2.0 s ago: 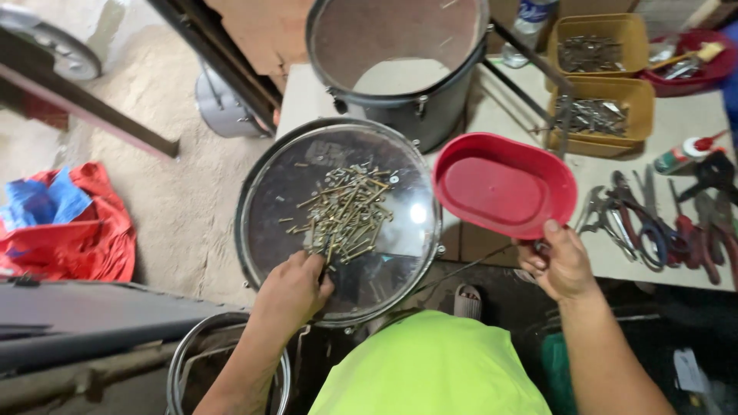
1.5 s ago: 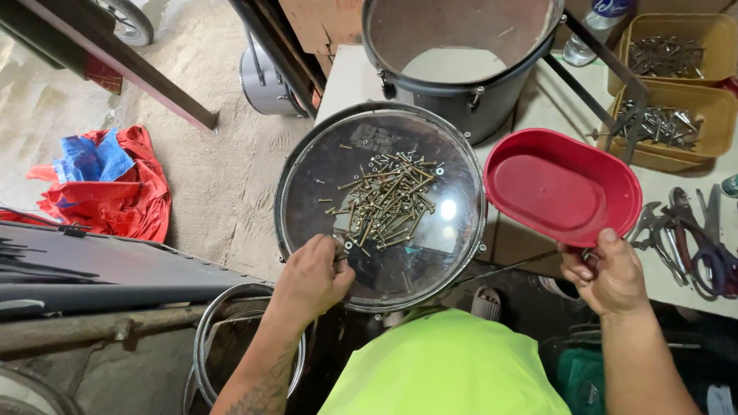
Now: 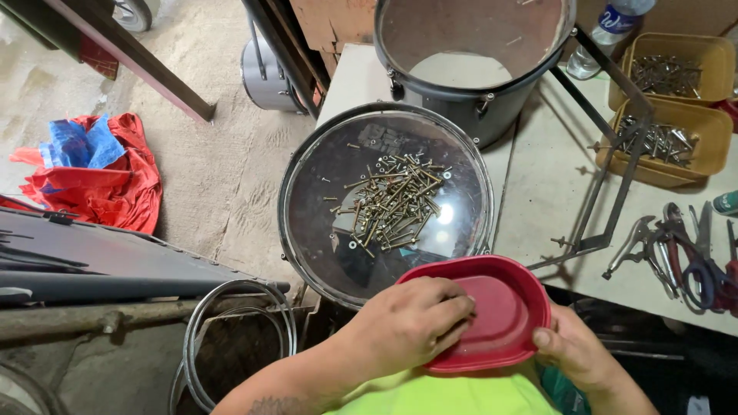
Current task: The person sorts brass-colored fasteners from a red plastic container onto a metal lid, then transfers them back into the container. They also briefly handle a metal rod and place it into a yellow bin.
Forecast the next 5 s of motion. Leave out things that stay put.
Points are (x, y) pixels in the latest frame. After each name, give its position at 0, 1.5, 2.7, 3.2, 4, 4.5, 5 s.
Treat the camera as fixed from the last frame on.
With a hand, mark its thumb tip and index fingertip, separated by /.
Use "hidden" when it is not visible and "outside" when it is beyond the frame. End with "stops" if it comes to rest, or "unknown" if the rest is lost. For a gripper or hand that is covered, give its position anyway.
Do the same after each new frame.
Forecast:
red oval plastic container: (484, 314) (461, 305) (456, 303) (451, 305) stops
thick black bolt: hidden hidden hidden (430, 288) (490, 306) stops
left hand: (472, 319)/(470, 305) (351, 172)/(353, 162) (360, 240)/(352, 242) (410, 274)/(405, 267) (411, 219)/(417, 185) (389, 188)/(390, 174) (376, 201)/(373, 184)
right hand: (535, 333)/(499, 320) (523, 320)/(504, 326) (515, 322)/(512, 332) (506, 323)/(478, 311) (511, 328)/(482, 317) (511, 326)/(479, 309) (509, 325)/(480, 311)

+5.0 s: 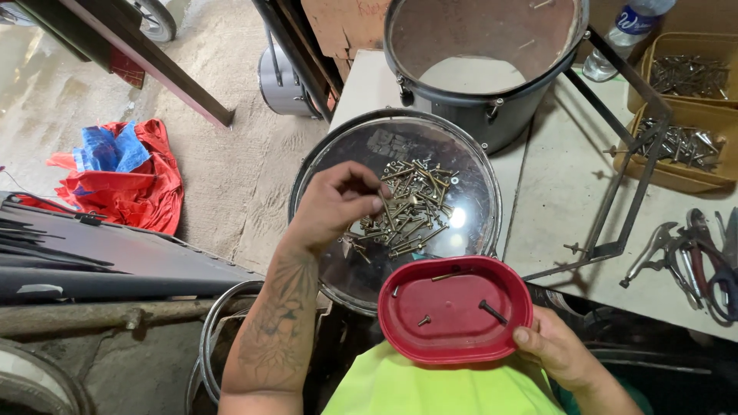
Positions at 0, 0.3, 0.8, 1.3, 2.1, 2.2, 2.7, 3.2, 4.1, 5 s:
red oval plastic container: (455, 310) (451, 309) (450, 311) (449, 311) (449, 310) (450, 310) (446, 309) (441, 311) (442, 311) (445, 325)
long brass bolt: (451, 274) (448, 289) (480, 322) (479, 321) (480, 320) (480, 320) (477, 319) hidden hidden hidden
long brass bolt: (386, 210) (441, 300) (459, 323) (459, 323) (459, 322) (460, 323) (456, 321) hidden hidden hidden
left hand: (381, 206)/(378, 189) (412, 251)/(428, 232) (399, 216)/(410, 195) (422, 188)/(423, 184) (430, 184)/(441, 191) (423, 186)/(437, 194) (425, 257)/(432, 249) (409, 220)/(444, 209) (447, 206)/(449, 204) (405, 228)/(412, 213)
right hand: (514, 332)/(486, 317) (508, 332)/(479, 321) (508, 334)/(478, 316) (506, 332)/(477, 316) (507, 332)/(479, 315) (506, 331)/(480, 318) (503, 330)/(475, 318) (496, 333)/(467, 314) (498, 333)/(470, 312) (505, 348)/(474, 333)

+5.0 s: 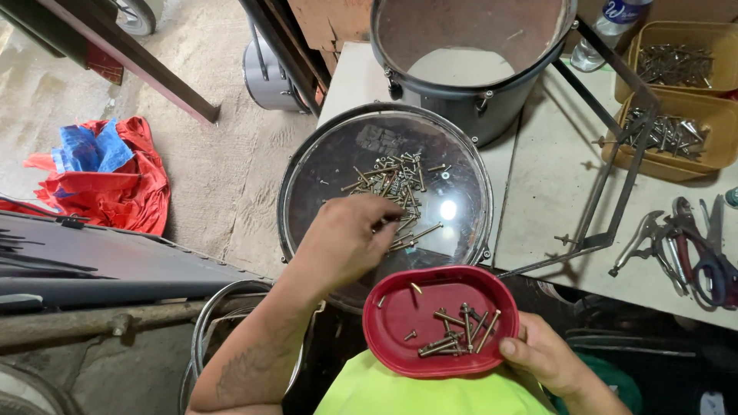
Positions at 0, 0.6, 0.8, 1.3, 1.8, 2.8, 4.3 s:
red oval plastic container: (439, 322) (441, 321) (441, 320) (438, 317) (435, 314) (435, 314) (430, 310)
left hand: (396, 226)/(403, 210) (400, 255)/(396, 226) (393, 252)/(395, 226) (379, 222)/(385, 204) (414, 257)/(415, 243) (395, 215)/(391, 201) (385, 212)/(391, 189)
right hand: (499, 343)/(468, 329) (499, 342)/(467, 326) (500, 340)/(467, 324) (496, 335)/(464, 315) (491, 332)/(459, 312) stops

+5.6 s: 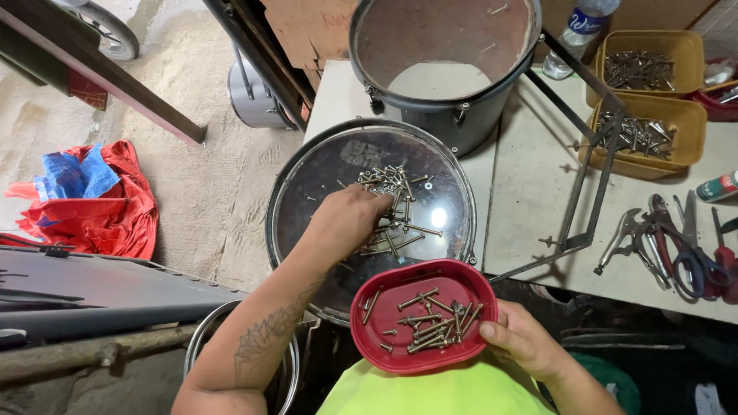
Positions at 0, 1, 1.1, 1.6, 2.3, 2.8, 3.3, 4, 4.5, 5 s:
long gray metal bolt: hidden hidden hidden (379, 212) (396, 249) (397, 276) (401, 271) (396, 256) (442, 341) (441, 341)
left hand: (361, 215)/(379, 209) (357, 212)/(358, 205) (361, 211)/(357, 205) (374, 232)/(384, 190) (390, 228)/(386, 225) (395, 245)/(377, 263) (389, 271)/(378, 252) (379, 259)/(381, 250) (317, 220)/(317, 204) (417, 359)/(435, 329)

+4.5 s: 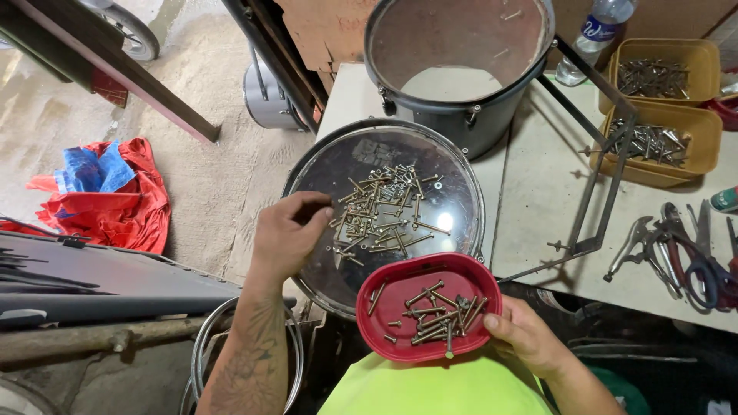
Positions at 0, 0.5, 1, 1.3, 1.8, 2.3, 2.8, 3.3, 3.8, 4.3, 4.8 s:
red oval plastic container: (428, 307) (439, 308) (428, 310) (437, 307) (444, 306) (443, 305) (436, 303) (439, 304) (431, 302) stops
handful of brass bolts: hidden hidden hidden (359, 215) (369, 206) (389, 199) (380, 187) (438, 296) (440, 304) (431, 303) (434, 306)
left hand: (330, 214)/(330, 199) (425, 349)/(444, 322) (362, 240)/(359, 204) (346, 277)/(328, 217) (364, 238)/(364, 177) (371, 206)/(397, 188) (389, 202)/(386, 192) (431, 302)/(437, 296) (439, 335)/(461, 307) (381, 246)/(335, 173) (443, 247)/(453, 173)
right hand: (483, 319)/(455, 305) (484, 320)/(461, 315) (484, 321)/(459, 311) (493, 320)/(465, 312) (500, 317)/(473, 308) (500, 318)/(470, 305) (492, 317)/(483, 327) (483, 316)/(473, 323) (483, 316)/(459, 306) (489, 319)/(465, 317) (487, 320)/(461, 304)

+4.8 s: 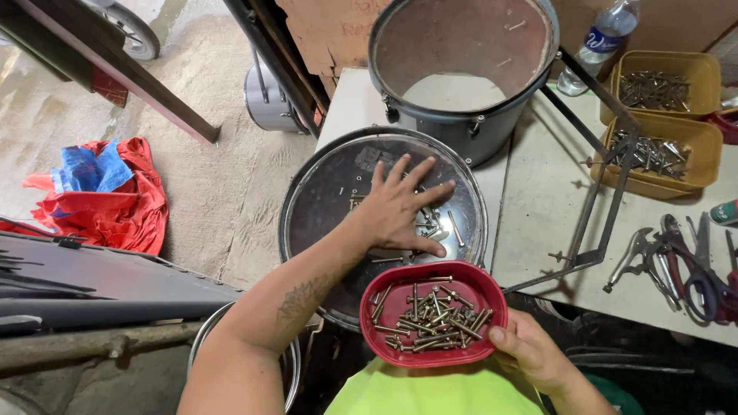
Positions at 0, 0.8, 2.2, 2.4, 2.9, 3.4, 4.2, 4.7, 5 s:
red oval plastic container: (432, 314) (431, 314) (432, 313) (431, 310) (417, 292) stops
long gray metal bolt: hidden hidden hidden hidden hidden (495, 310) (519, 324) (495, 295) (500, 283)
handful of brass bolts: (434, 316) (433, 316) (429, 315) (429, 312) (414, 295) stops
left hand: (444, 258)/(454, 182) (413, 215)/(415, 200) (440, 212)/(438, 197) (405, 200)/(402, 189) (398, 249)/(391, 190) (400, 221)/(398, 194) (397, 201)/(382, 194) (388, 189)/(378, 189) (382, 166)/(381, 175)
right hand: (487, 332)/(461, 315) (486, 330)/(459, 314) (489, 328)/(475, 331) (488, 325)/(479, 331) (501, 276)/(480, 304) (519, 272)/(472, 302) (529, 293)/(503, 299) (512, 288)/(504, 304) (509, 291)/(486, 278)

